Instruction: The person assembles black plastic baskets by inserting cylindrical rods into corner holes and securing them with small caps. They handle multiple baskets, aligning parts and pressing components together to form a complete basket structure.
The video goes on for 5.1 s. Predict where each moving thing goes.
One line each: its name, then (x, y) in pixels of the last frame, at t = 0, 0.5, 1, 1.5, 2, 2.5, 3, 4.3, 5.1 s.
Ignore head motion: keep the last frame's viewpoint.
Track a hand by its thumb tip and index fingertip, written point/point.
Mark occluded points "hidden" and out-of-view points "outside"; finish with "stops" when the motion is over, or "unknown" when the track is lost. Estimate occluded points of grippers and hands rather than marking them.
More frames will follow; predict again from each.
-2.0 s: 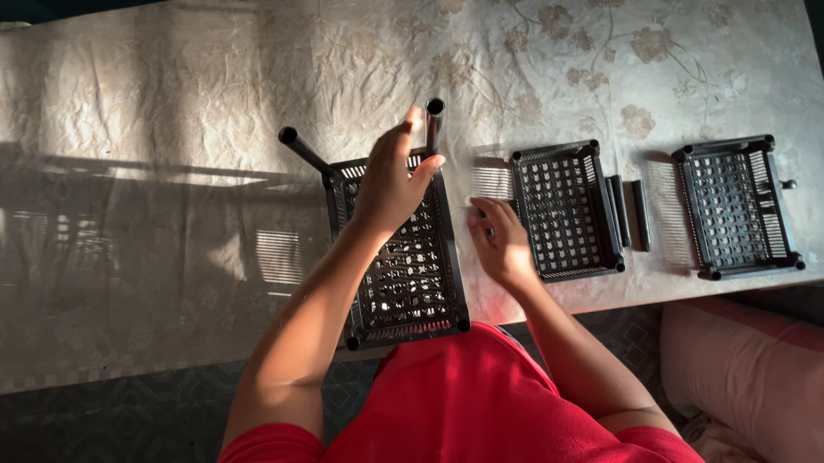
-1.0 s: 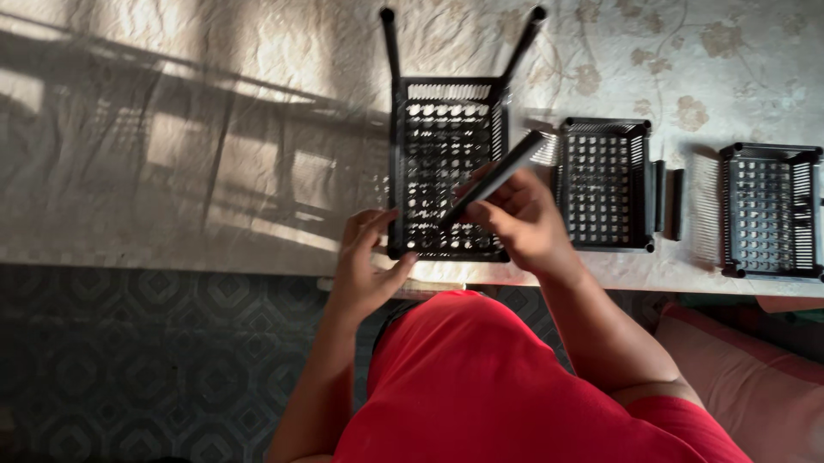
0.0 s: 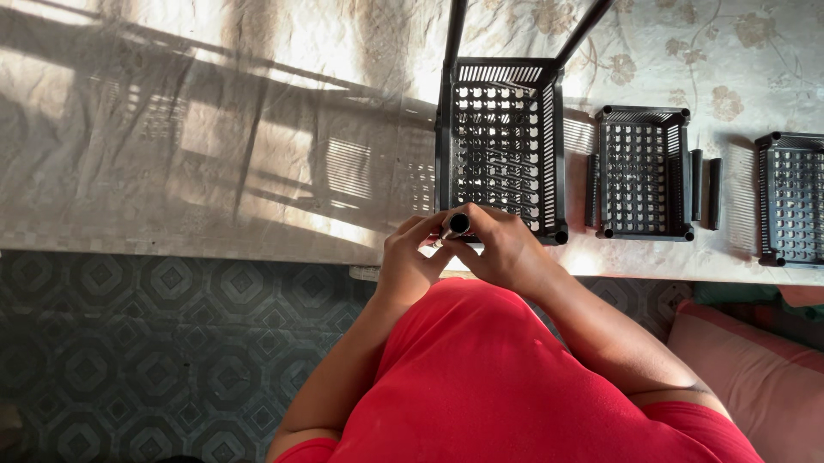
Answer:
black perforated plastic basket: (641, 174) (641, 174) (641, 174) (641, 174) (641, 174) (641, 174) (641, 174) (645, 159) (791, 46)
black plastic rod: (455, 226) (455, 229) (499, 212) stops
black plastic rod: (591, 190) (591, 190) (591, 190) (591, 190) (569, 184) (667, 188) (651, 192) (724, 215) (724, 215)
left hand: (452, 243)/(451, 210) (456, 251)/(429, 228) (576, 266)/(566, 265) (633, 225)/(624, 224) (599, 203)/(586, 207) (583, 206)/(593, 190) (580, 217)/(600, 195) (591, 230)/(602, 207) (693, 232)/(725, 148)
right hand: (447, 245)/(453, 222) (455, 252)/(466, 213) (581, 204)/(584, 204) (565, 217)/(570, 197) (569, 208)/(587, 181) (628, 213)/(620, 201) (605, 220)/(610, 201) (603, 213)/(625, 189) (808, 181)/outside

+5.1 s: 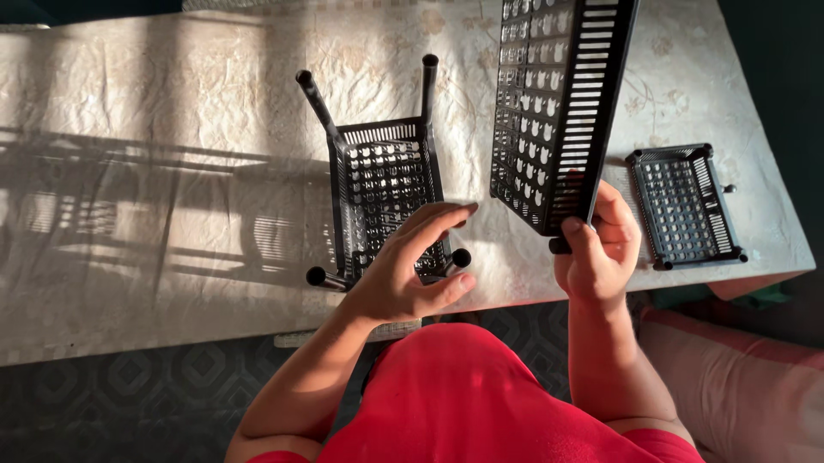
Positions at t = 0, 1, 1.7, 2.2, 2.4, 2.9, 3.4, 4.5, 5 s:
black perforated plastic basket: (556, 109) (419, 148) (418, 164) (405, 178) (403, 180) (585, 106) (592, 119) (411, 168) (419, 166)
left hand: (470, 282)/(473, 207) (352, 229)/(359, 173) (311, 77)/(322, 65) (305, 100)/(314, 80) (305, 101)/(312, 79) (346, 123)/(340, 83) (411, 131)/(417, 55) (302, 68)/(312, 57) (305, 72)/(311, 62)
right hand: (569, 220)/(576, 180) (512, 205)/(502, 136) (492, 190)/(476, 147) (473, 203)/(461, 160) (478, 205)/(467, 162) (579, 165)/(537, 172) (587, 180)/(542, 194) (488, 181)/(463, 162) (497, 179)/(471, 156)

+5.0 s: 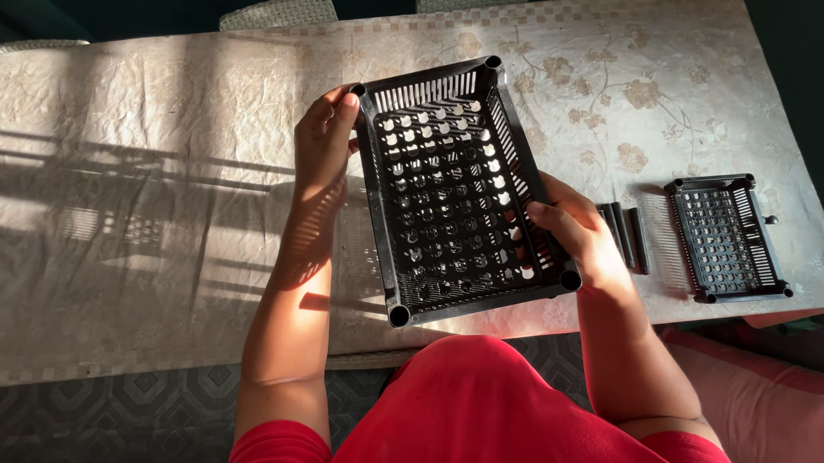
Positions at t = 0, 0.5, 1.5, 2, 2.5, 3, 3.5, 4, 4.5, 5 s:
black perforated plastic basket: (457, 193) (459, 199) (451, 197) (450, 199) (450, 209) (453, 208) (449, 190) (426, 191) (419, 200) (425, 207)
left hand: (351, 101)/(355, 92) (358, 108)/(364, 103) (345, 165)/(334, 144) (393, 342)/(387, 303) (414, 333)/(400, 318) (416, 333)/(402, 319) (365, 188)/(351, 173) (465, 74)/(478, 53) (466, 78)/(489, 57) (478, 99)/(500, 60)
right hand: (537, 209)/(509, 186) (534, 211)/(512, 184) (550, 212)/(517, 183) (507, 327)/(510, 320) (444, 354)/(403, 342) (446, 357)/(403, 344) (561, 189)/(556, 161) (462, 111)/(468, 73) (454, 114)/(455, 87) (490, 148)/(490, 126)

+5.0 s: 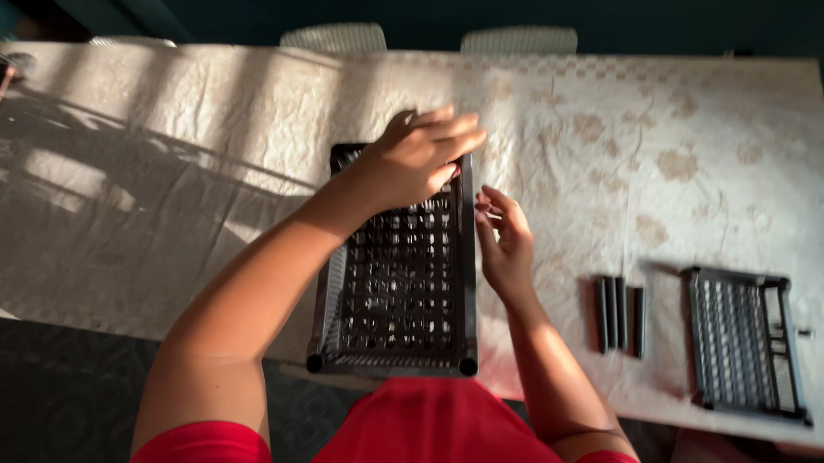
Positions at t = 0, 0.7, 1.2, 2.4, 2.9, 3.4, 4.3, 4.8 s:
black perforated plastic basket: (397, 264) (405, 239) (402, 245) (388, 214) stops
black plastic rod: (601, 315) (601, 315) (601, 315) (601, 315) (530, 287) (416, 294) (276, 24) (310, 27)
left hand: (461, 168)/(489, 132) (479, 404)/(499, 361) (462, 401)/(493, 376) (365, 419)/(376, 391) (457, 439)/(477, 430) (335, 387)/(319, 345) (307, 64)/(305, 36) (325, 74)/(324, 52)
right hand: (478, 214)/(484, 190) (478, 365)/(479, 346) (470, 367)/(476, 347) (561, 337)/(583, 319) (529, 313)/(538, 296) (441, 345)/(440, 316) (372, 169)/(365, 142) (366, 146)/(361, 113)

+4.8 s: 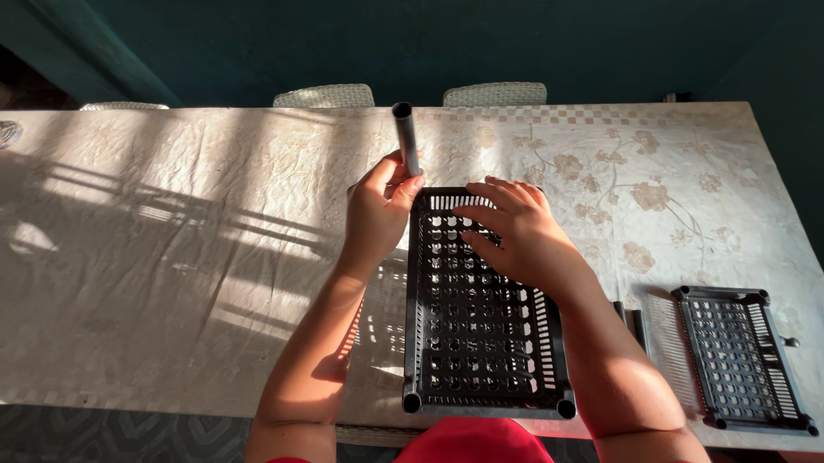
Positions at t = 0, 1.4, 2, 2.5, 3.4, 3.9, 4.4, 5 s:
black plastic rod: (753, 435) (753, 435) (753, 435) (733, 307) (568, 99) (577, 103) (563, 105) (576, 140)
left hand: (422, 177)/(418, 159) (535, 442)/(542, 382) outside outside/(766, 416) (560, 137)/(555, 116) (564, 134)/(557, 128) (556, 142)/(549, 136) (552, 166)/(524, 142)
right hand: (465, 236)/(457, 208) (586, 336)/(583, 323) (595, 356)/(599, 348) (662, 336)/(663, 300) (542, 248)/(553, 195) (542, 239)/(549, 193) (539, 241)/(548, 190) (568, 246)/(554, 223)

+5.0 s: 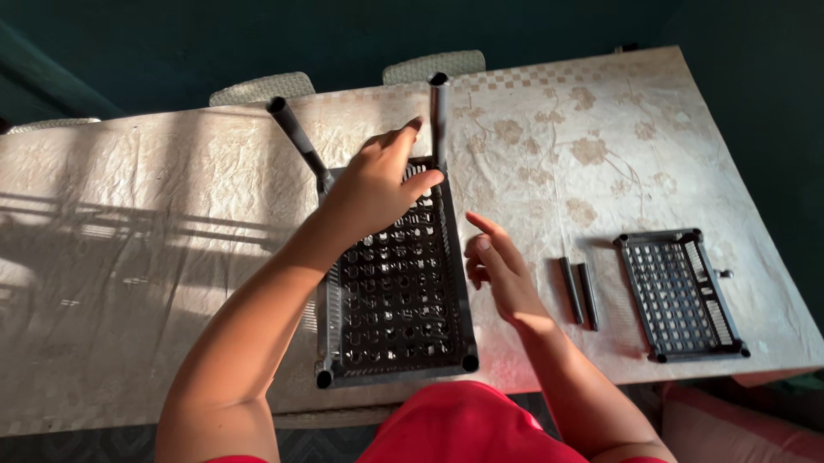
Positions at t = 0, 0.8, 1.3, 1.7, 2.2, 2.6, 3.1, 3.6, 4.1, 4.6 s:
black plastic rod: (570, 291) (554, 296) (545, 282) (401, 396) outside outside outside outside stops
black plastic rod: (588, 296) (588, 296) (588, 296) (588, 296) (588, 296) (588, 296) (588, 296) (579, 308) (570, 320) (458, 363)
left hand: (437, 172)/(414, 149) (523, 408)/(517, 367) (501, 430)/(498, 391) (443, 420)/(435, 386) outside/(316, 454) outside outside/(320, 462) outside (517, 437)/(522, 434) (501, 427)/(486, 390)
right hand: (482, 243)/(471, 220) (560, 324)/(562, 314) (553, 319)/(563, 296) (473, 418)/(479, 403) outside outside outside (539, 340)/(542, 319) (574, 350)/(582, 326) (512, 412)/(509, 378)

